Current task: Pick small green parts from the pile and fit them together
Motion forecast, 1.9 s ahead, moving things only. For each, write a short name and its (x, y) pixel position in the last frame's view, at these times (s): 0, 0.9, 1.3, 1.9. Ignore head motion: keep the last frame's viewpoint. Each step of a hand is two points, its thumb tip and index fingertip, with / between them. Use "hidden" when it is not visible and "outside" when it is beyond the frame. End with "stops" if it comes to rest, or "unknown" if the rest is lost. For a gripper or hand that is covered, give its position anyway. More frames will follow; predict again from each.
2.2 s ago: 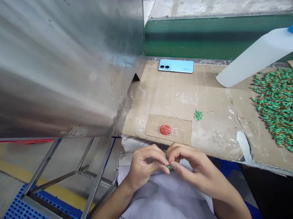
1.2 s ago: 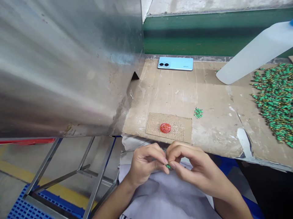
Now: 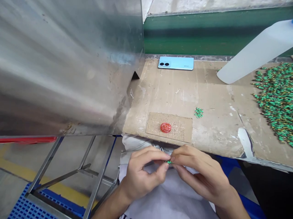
left hand: (169, 164)/(173, 162) (164, 163)/(169, 163) (163, 162)/(167, 164) (166, 162)/(169, 159)

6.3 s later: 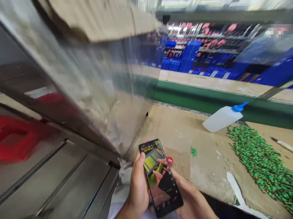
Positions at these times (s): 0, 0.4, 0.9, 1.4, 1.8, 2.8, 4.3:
light blue smartphone: (160, 177) (164, 179) (165, 179) (163, 175) (163, 175) (163, 176) (153, 185)
left hand: (145, 149)/(155, 143) (149, 152)/(162, 150) (156, 160)/(159, 146) (157, 162)/(158, 149) (157, 162)/(158, 148) (165, 193)/(156, 152) (149, 204)/(142, 162)
right hand: (178, 181)/(159, 164) (165, 208)/(162, 164) (168, 189)/(165, 172) (169, 193)/(165, 168) (167, 196)/(166, 166) (169, 192)/(163, 168) (157, 200)/(152, 183)

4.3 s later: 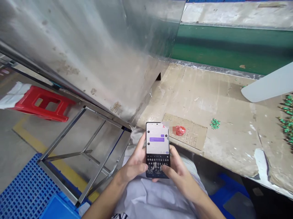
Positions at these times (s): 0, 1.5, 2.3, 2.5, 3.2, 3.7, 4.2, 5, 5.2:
light blue smartphone: (158, 150) (156, 152) (158, 150) (158, 150) (160, 150) (160, 148) (161, 148) (164, 147) (164, 147)
left hand: (151, 165)/(148, 129) (149, 159)/(146, 132) (154, 164)/(148, 130) (155, 163)/(147, 130) (156, 162)/(149, 130) (156, 154)/(148, 129) (156, 154)/(149, 128) (160, 157)/(149, 128) (160, 157)/(150, 128)
right hand: (160, 162)/(157, 148) (158, 163)/(156, 147) (158, 164)/(157, 146) (160, 163)/(157, 146) (159, 160)/(159, 146) (162, 158)/(160, 144) (165, 155)/(161, 142) (171, 148)/(160, 140) (171, 149)/(160, 141)

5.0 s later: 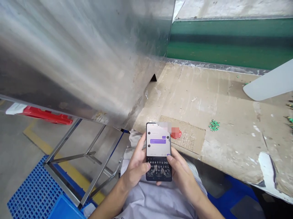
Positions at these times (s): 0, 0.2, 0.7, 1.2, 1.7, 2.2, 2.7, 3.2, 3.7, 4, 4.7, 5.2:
left hand: (152, 163)/(145, 131) (152, 163)/(145, 131) (150, 158)/(144, 129) (153, 154)/(145, 130) (152, 158)/(148, 130) (152, 159)/(148, 130) (151, 154)/(149, 130) (153, 162)/(147, 130) (153, 162)/(147, 130) (151, 156)/(148, 130) (151, 157)/(148, 130) (149, 153)/(149, 129)
right hand: (165, 153)/(156, 143) (165, 154)/(155, 145) (163, 162)/(158, 143) (161, 160)/(156, 144) (160, 161)/(156, 143) (158, 159)/(157, 144) stops

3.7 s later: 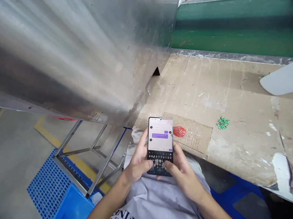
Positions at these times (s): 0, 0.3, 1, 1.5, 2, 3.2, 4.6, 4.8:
left hand: (155, 161)/(149, 127) (153, 155)/(150, 127) (153, 156)/(151, 127) (151, 152)/(151, 126) (153, 159)/(148, 125) (158, 162)/(148, 126) (154, 157)/(148, 126) (150, 150)/(149, 127)
right hand: (162, 157)/(160, 140) (161, 158)/(159, 140) (162, 159)/(159, 143) (161, 158)/(157, 140) (159, 156)/(158, 140) (159, 158)/(159, 139) (161, 155)/(158, 141) (164, 151)/(157, 141)

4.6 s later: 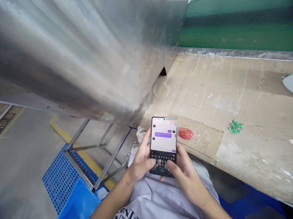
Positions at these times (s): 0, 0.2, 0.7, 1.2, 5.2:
light blue smartphone: (163, 147) (163, 147) (162, 145) (164, 147) (220, 62)
left hand: (158, 158)/(153, 127) (155, 151)/(154, 127) (153, 155)/(152, 125) (157, 166)/(151, 126) (97, 61)/(104, 63)
right hand: (166, 156)/(163, 142) (169, 153)/(162, 142) (160, 167)/(161, 139) (162, 158)/(163, 138) unknown

